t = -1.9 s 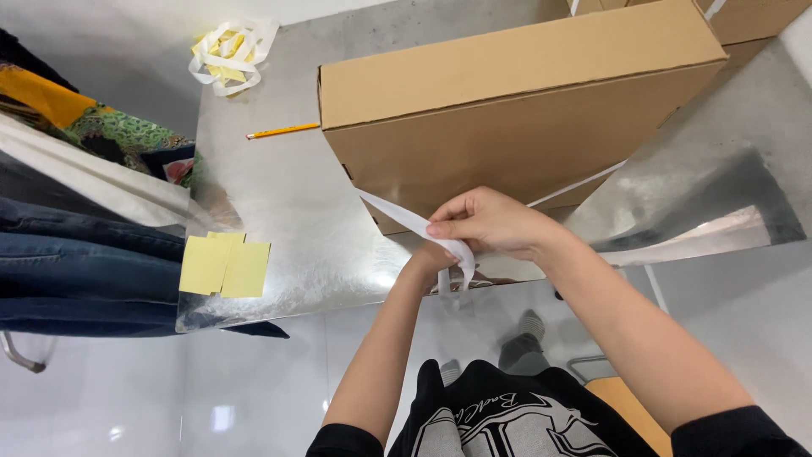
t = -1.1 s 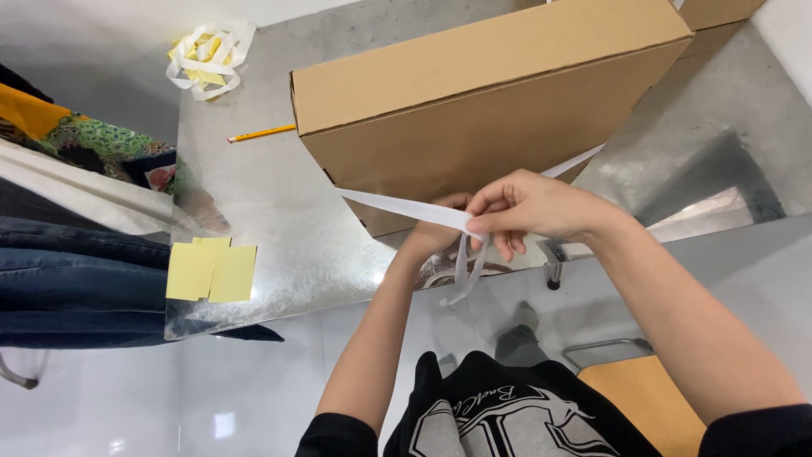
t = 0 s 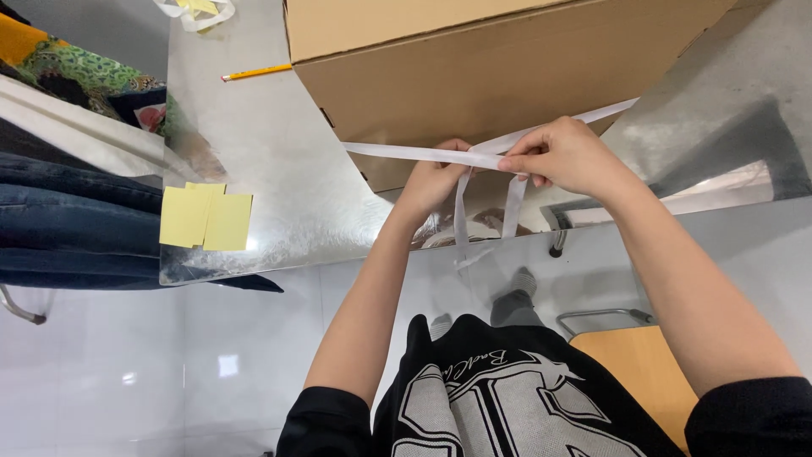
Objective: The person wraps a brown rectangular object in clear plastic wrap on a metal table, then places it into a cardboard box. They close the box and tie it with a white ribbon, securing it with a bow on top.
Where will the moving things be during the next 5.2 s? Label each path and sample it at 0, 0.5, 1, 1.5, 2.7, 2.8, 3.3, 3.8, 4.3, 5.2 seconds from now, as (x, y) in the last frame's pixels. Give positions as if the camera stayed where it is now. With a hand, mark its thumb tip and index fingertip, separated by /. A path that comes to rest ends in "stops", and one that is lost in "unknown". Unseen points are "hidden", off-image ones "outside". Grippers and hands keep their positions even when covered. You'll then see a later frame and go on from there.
white ribbon: (475, 157) (469, 157) (476, 180) (484, 159) (429, 155) (426, 154) (446, 171) (450, 182) (452, 184) (463, 185)
left hand: (474, 157)/(480, 161) (465, 168)/(474, 158) (480, 158)/(484, 165) (476, 166)/(480, 161) (472, 169)/(472, 162) (471, 169)/(471, 165) (472, 187)/(468, 169) (498, 190)/(508, 170) (506, 192)/(517, 162) (480, 164)/(479, 163)
right hand: (509, 168)/(505, 167) (503, 166)/(500, 162) (543, 200)/(539, 205) (547, 172)/(540, 168) (432, 162)/(431, 155) (432, 157)/(431, 153) (452, 171)/(445, 172) (467, 187)/(453, 185) (467, 189)/(452, 187) (497, 190)/(486, 199)

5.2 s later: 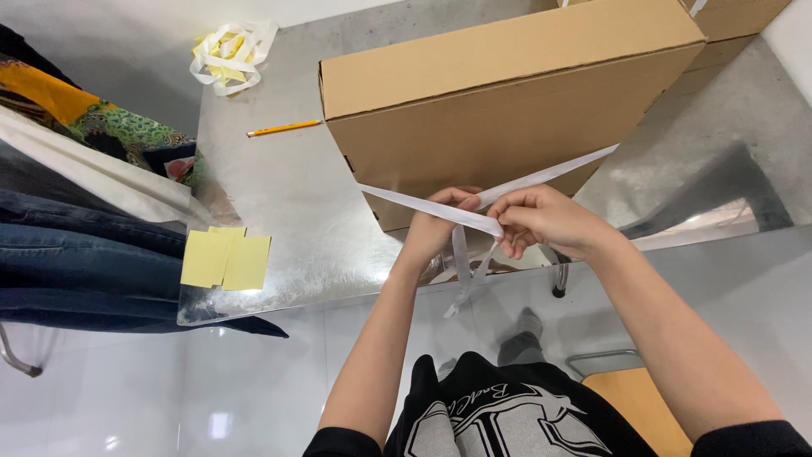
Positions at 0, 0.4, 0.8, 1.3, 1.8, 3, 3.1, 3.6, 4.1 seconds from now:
white ribbon: (467, 218) (484, 196) (483, 194) (487, 198) (477, 189) (488, 176) stops
left hand: (481, 200)/(480, 200) (482, 204)/(481, 203) (472, 205)/(472, 202) (462, 219)/(466, 219) (459, 185)/(472, 185) (461, 55)/(458, 37) (455, 43)/(453, 35) outside (495, 161)/(480, 148)
right hand: (497, 222)/(488, 230) (510, 202)/(513, 204) (511, 197)/(515, 195) (493, 193)/(504, 197) (487, 194)/(496, 199) (493, 184)/(501, 192) stops

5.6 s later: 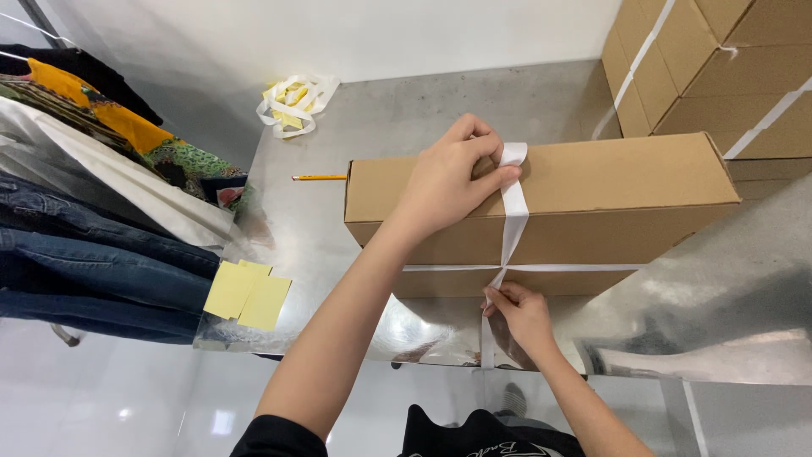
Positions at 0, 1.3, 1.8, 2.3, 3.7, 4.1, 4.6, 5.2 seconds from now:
flat brown cardboard box: (530, 218) (563, 238) (567, 219) (541, 297) (498, 262) stops
white ribbon: (504, 265) (522, 282) (498, 269) (493, 328) (509, 254) (503, 249) stops
left hand: (514, 176)/(493, 176) (573, 258)/(569, 163) (502, 234)/(545, 114) (459, 355)/(515, 222) (488, 347)/(509, 330) (481, 347)/(488, 318) (477, 356)/(500, 336) (436, 279)/(440, 249)
right hand: (488, 290)/(484, 294) (506, 321)/(500, 330) (548, 286)/(538, 290) (589, 190)/(566, 179) (514, 319)/(511, 302) (486, 420)/(484, 407) (531, 426)/(514, 413) (623, 271)/(637, 253)

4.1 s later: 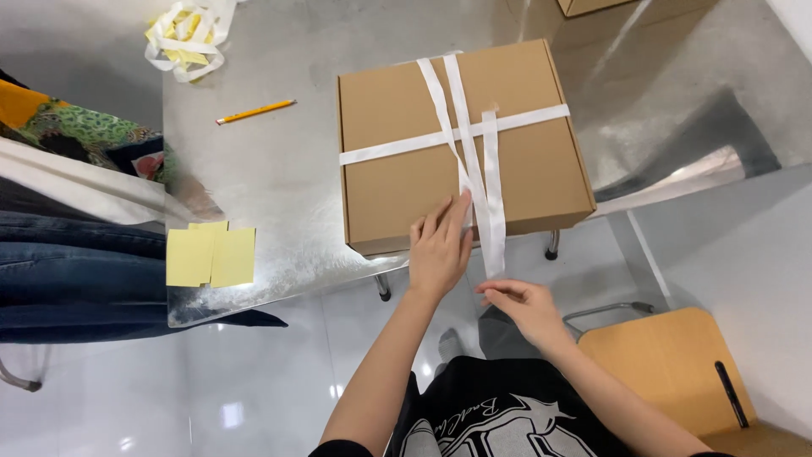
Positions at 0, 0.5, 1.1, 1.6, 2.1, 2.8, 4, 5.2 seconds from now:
white ribbon: (464, 133) (463, 136) (463, 136) (463, 136) (463, 136) (463, 136) (463, 136) (464, 150)
left hand: (467, 230)/(468, 197) (465, 241)/(482, 213) (407, 176)/(402, 142) (344, 149)/(348, 170) (346, 148)/(348, 170) (347, 147)/(349, 167) (356, 143)/(354, 167) (482, 208)/(474, 206)
right hand: (488, 294)/(482, 285) (524, 297)/(507, 292) (580, 123)/(589, 103) (560, 121)/(576, 109) (564, 122)/(577, 114) (580, 123)/(575, 111) (574, 101)/(571, 137) (464, 78)/(455, 52)

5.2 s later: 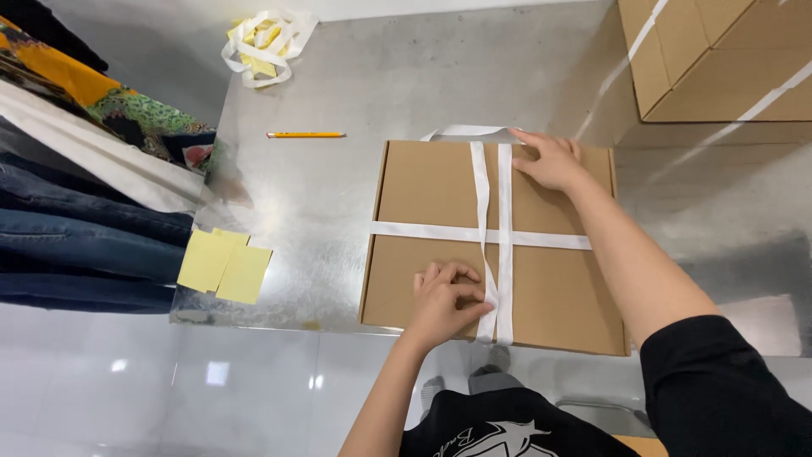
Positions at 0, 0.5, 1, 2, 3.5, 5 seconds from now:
white ribbon: (492, 236) (489, 240) (494, 242) (491, 235) (510, 241) (490, 228)
left hand: (491, 310)/(484, 304) (492, 304)/(482, 304) (492, 309)/(486, 307) (479, 273)/(465, 271) (539, 289)/(552, 286) (458, 100)/(475, 94)
right hand: (513, 161)/(511, 131) (503, 139)/(495, 141) (513, 139)/(506, 137) (519, 199)/(527, 177) (508, 345)/(499, 348) (513, 218)/(525, 212)

